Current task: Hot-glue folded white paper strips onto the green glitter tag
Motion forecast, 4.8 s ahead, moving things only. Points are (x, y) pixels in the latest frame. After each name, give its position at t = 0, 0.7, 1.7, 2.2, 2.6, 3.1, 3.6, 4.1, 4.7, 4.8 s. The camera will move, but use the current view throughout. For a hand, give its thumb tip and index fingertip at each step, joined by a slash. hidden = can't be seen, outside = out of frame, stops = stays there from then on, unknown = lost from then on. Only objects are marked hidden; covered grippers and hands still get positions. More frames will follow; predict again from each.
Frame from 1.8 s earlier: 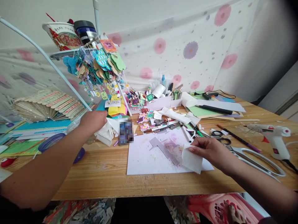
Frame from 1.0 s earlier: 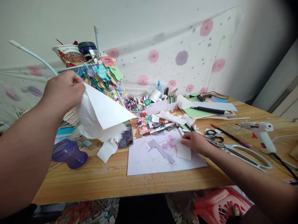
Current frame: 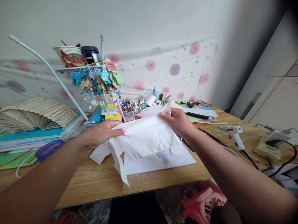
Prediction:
large white paper sheet: (142, 137) (148, 165) (155, 166) (139, 207) (101, 184) (97, 121) (94, 114) (109, 116) stops
torn white paper piece: hidden hidden hidden hidden hidden (194, 165) (190, 165) (178, 144) (167, 137) (164, 136)
left hand: (127, 132)/(128, 132) (132, 161)/(128, 167) (150, 169)/(147, 172) (141, 198)/(130, 209) (101, 169)/(103, 169) (94, 111)/(88, 105) (108, 122)/(100, 116) (163, 137)/(163, 135) (162, 134)/(162, 131) (159, 131)/(156, 126)
right hand: (159, 114)/(160, 119) (163, 139)/(166, 145) (167, 175)/(158, 127) (161, 193)/(166, 193) unknown

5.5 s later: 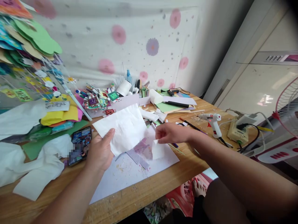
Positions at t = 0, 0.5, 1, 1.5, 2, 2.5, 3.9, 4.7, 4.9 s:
small folded white paper strip: (158, 150) (137, 148) (137, 147) (136, 149) (133, 147) (131, 145) (129, 144) (136, 140) (132, 127)
torn white paper piece: (122, 129) (129, 126) (124, 128) (123, 130) (137, 138) (122, 130) (125, 127) (120, 133) (127, 145)
left hand: (118, 127)/(114, 121) (128, 138)/(132, 128) (123, 138)/(136, 129) (131, 139)/(136, 133) (124, 136)/(131, 129) (124, 134)/(128, 130) (120, 140)/(132, 127) (135, 145)/(134, 129) (131, 143)/(130, 129)
right hand: (160, 142)/(160, 141) (138, 129)/(143, 128) (139, 126)/(142, 126) (137, 130)/(140, 130) (151, 119)/(149, 119) (141, 133)/(144, 134) (132, 137)/(137, 140) (145, 136)/(147, 133) (139, 127)/(147, 128)

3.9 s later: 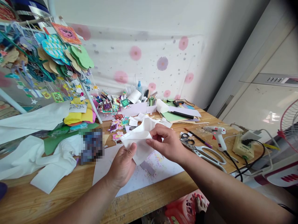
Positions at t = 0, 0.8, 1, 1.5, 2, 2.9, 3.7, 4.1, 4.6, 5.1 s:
small folded white paper strip: (141, 147) (149, 143) (145, 132) (138, 144) (142, 141) (138, 145) (137, 150) (142, 150) (146, 154) (150, 157)
torn white paper piece: (140, 131) (135, 136) (139, 148) (133, 137) (138, 132) (146, 152) (142, 136) (137, 134) (138, 146) (141, 140)
left hand: (136, 142)/(144, 132) (148, 148)/(146, 134) (144, 146)/(141, 134) (144, 147)/(141, 135) (146, 151)/(146, 142) (143, 150)/(138, 139) (145, 153)/(142, 138) (134, 138)/(135, 132) (134, 138)/(134, 138) (136, 137)/(136, 136)
right hand: (146, 140)/(150, 143) (159, 140)/(160, 138) (153, 132)/(159, 133) (144, 147)/(146, 144) (152, 143)/(154, 142) (146, 142)/(148, 141) (147, 145)/(147, 144) (151, 147)/(151, 149) (157, 152)/(156, 156) (156, 152)/(158, 152)

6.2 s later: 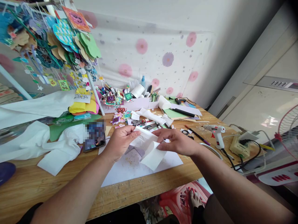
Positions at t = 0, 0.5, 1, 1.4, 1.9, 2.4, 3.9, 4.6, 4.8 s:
small folded white paper strip: (153, 156) (158, 154) (152, 146) (151, 146) (151, 144) (151, 144) (136, 129) (140, 134) (141, 136)
torn white paper piece: (143, 139) (144, 141) (143, 129) (142, 130) (142, 129) (142, 129) (151, 118) (155, 121) (157, 124)
large silver scissors: (209, 148) (209, 148) (209, 148) (209, 148) (209, 148) (209, 148) (210, 148) (184, 167) (183, 165)
left hand: (142, 132)/(141, 135) (142, 132)/(142, 132) (141, 130)/(143, 129) (140, 130)/(141, 132) (142, 132)/(143, 135) (142, 133)/(143, 130) (132, 121)/(131, 113) (135, 127)/(135, 118) (137, 129)/(138, 120)
right hand: (157, 149)/(157, 150) (164, 150)/(163, 151) (155, 131)/(157, 134) (157, 128)/(158, 131) (155, 130)/(156, 130) (155, 128)/(156, 130) (209, 156)/(197, 142) (188, 183)/(168, 163) (186, 180)/(166, 165)

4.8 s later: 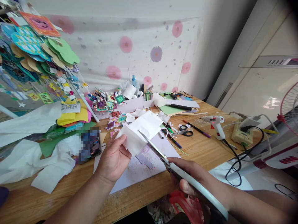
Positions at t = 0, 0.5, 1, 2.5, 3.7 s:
small folded white paper strip: (133, 140) (133, 141) (134, 143) (136, 144) (133, 128)
torn white paper piece: (148, 125) (148, 126) (151, 127) (152, 138) (143, 124)
large silver scissors: (176, 169) (172, 168) (170, 170) (189, 143) (199, 140)
left hand: (127, 133)/(128, 124) (127, 133)/(128, 126) (130, 137)/(129, 129) (138, 139)/(136, 135) (135, 123)/(134, 123)
right hand: (179, 185)/(162, 168) (173, 188)/(163, 173) (175, 186)/(160, 165) (183, 149)/(181, 138) (197, 144)/(194, 138)

